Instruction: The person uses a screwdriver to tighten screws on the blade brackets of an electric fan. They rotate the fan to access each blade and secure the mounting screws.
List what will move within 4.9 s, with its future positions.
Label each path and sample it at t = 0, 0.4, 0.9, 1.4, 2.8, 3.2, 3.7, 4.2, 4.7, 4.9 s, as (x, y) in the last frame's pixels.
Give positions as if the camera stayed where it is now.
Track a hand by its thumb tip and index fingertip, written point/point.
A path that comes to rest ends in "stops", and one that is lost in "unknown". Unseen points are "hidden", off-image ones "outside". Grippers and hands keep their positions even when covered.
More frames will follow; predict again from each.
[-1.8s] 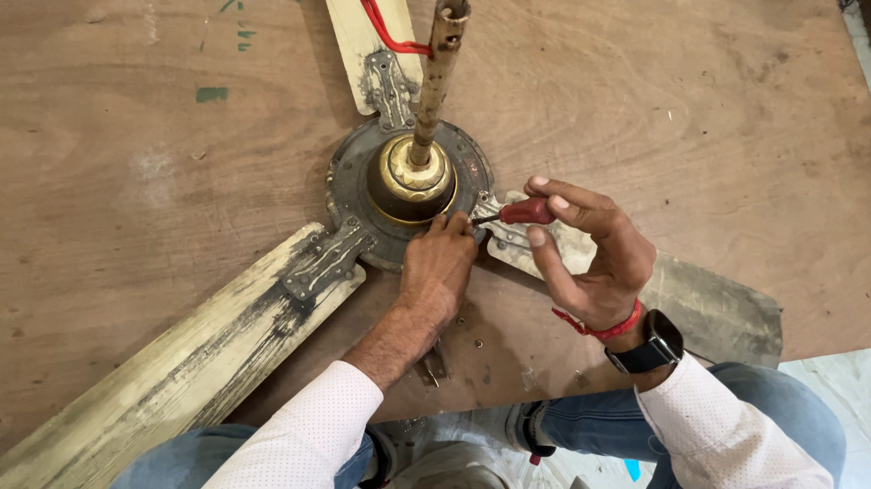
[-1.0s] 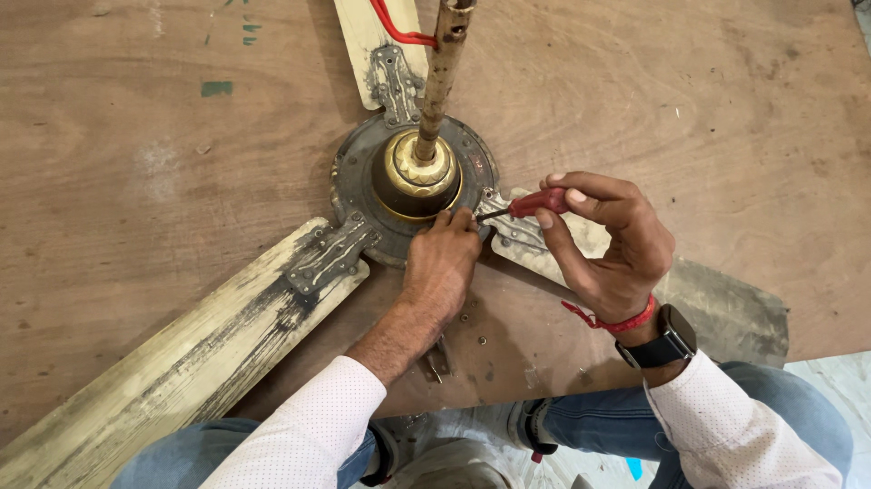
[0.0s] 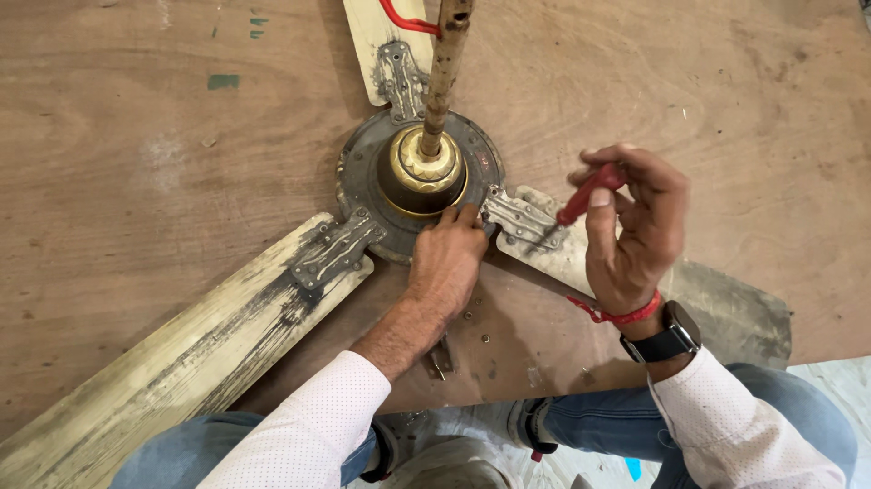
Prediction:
red-handled screwdriver: (577, 204) (524, 229) (524, 228) (527, 227) (522, 228) (521, 231) (524, 232) (528, 224) (536, 220) (533, 220)
right hand: (599, 187)/(626, 151) (495, 230)/(492, 204) (495, 219)/(492, 204) (498, 222)/(492, 205) (494, 220)/(497, 211) (495, 226)/(496, 212) (492, 226)/(493, 212) (496, 229)/(495, 196) (503, 228)/(507, 194) (501, 231)/(505, 195)

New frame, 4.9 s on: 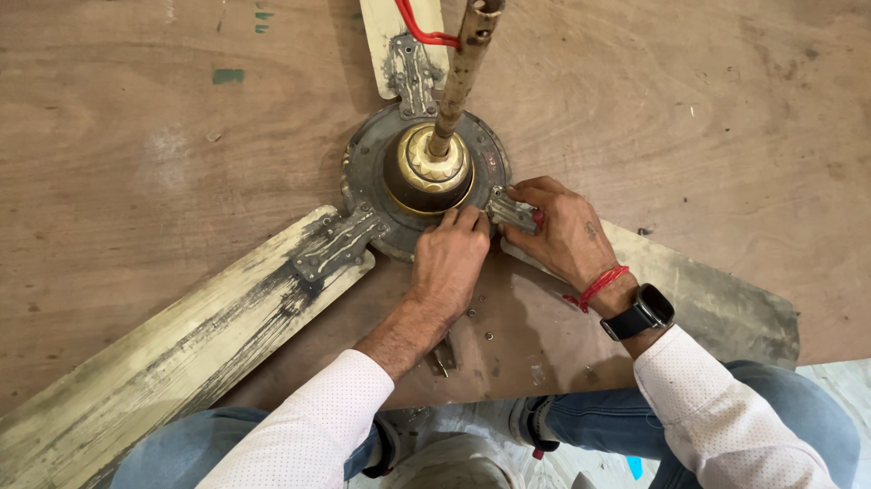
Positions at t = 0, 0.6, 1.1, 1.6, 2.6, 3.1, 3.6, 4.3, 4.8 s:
red-handled screwdriver: (539, 217) (534, 221) (537, 215) (552, 221) (550, 208) (581, 179) (573, 191) (563, 190) (563, 191)
left hand: (469, 249)/(475, 227) (466, 250)/(472, 232) (469, 252)/(470, 236) (462, 259)/(467, 245) (464, 254)/(466, 239) (465, 258)/(473, 235) (467, 255)/(472, 233) stops
right hand: (507, 228)/(510, 192) (504, 226)/(508, 192) (510, 221)/(511, 175) (537, 230)/(515, 171) (552, 187)/(556, 164) (585, 175)/(634, 123) (571, 190)/(616, 150) (557, 190)/(594, 153) (555, 191)/(594, 154)

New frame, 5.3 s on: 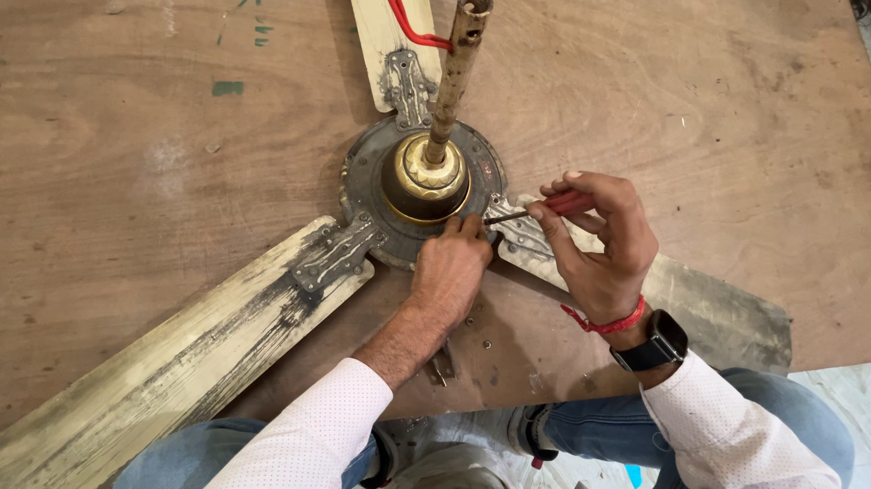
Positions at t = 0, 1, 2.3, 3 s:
red-handled screwdriver: (550, 206) (543, 216) (565, 227) (560, 228)
left hand: (466, 265)/(469, 247) (471, 255)/(473, 245) (467, 268)/(476, 248) (466, 276)/(485, 235)
right hand: (540, 209)/(571, 175) (547, 229)/(581, 189) (568, 230)/(608, 196) (572, 236)/(611, 217)

